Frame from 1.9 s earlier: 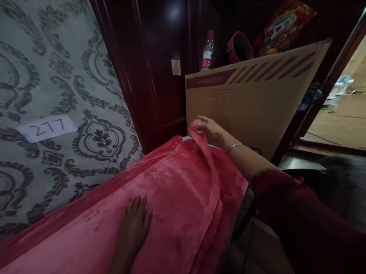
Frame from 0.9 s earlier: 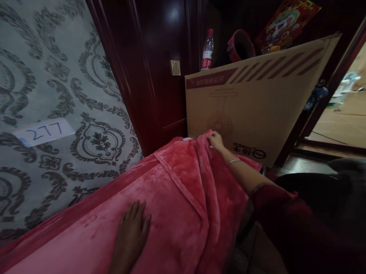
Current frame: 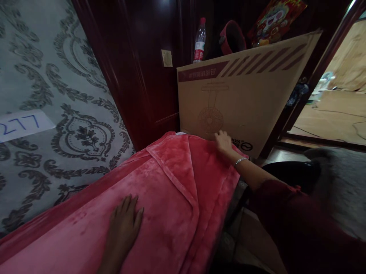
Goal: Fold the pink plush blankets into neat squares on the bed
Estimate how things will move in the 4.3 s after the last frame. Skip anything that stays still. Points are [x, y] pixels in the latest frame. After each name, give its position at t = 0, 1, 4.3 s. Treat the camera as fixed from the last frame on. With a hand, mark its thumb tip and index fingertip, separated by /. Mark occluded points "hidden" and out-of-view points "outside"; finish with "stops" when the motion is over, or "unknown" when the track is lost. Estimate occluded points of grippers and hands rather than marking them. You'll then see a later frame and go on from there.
left hand: [137, 209]/[136, 198] [138, 207]/[136, 197] [135, 218]/[136, 204]
right hand: [218, 140]/[215, 139] [225, 177]/[220, 178] [194, 142]/[193, 141]

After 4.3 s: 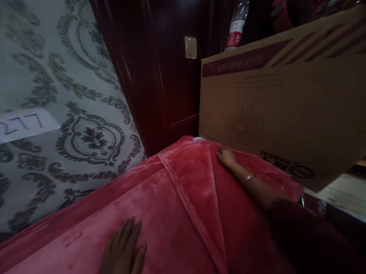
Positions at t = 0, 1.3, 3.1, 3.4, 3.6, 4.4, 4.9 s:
pink plush blanket: [152, 225] [152, 237] [154, 230] [155, 229] [154, 227] [147, 235] [143, 251]
left hand: [136, 248]/[139, 226] [139, 238]/[140, 219] outside outside outside outside outside
right hand: [216, 152]/[215, 150] [259, 172]/[258, 174] unknown

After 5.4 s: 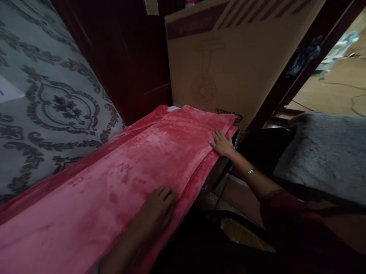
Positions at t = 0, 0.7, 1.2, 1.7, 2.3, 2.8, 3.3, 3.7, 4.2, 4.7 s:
pink plush blanket: [132, 186] [136, 173] [148, 162] [150, 164] [152, 166] [147, 185] [139, 194] [136, 197] [122, 193] [127, 193]
left hand: [168, 207]/[177, 201] [161, 162]/[165, 158] [151, 137]/[147, 133] [152, 139]/[147, 133] [153, 139]/[147, 134] [141, 142]/[138, 143] [107, 161]/[107, 166] [104, 163]/[103, 167] [143, 197]/[143, 201] [157, 215]/[162, 213]
right hand: [209, 141]/[210, 133] [195, 121]/[190, 119] [182, 108]/[179, 103] unknown

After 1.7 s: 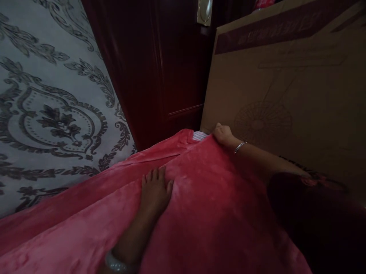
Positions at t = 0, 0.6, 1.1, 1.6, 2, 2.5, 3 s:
pink plush blanket: [158, 232] [160, 238] outside outside outside outside outside
left hand: [169, 180]/[164, 168] [171, 181]/[163, 169] [152, 185]/[147, 182] [93, 210]/[93, 215] [86, 215]/[85, 216] outside outside

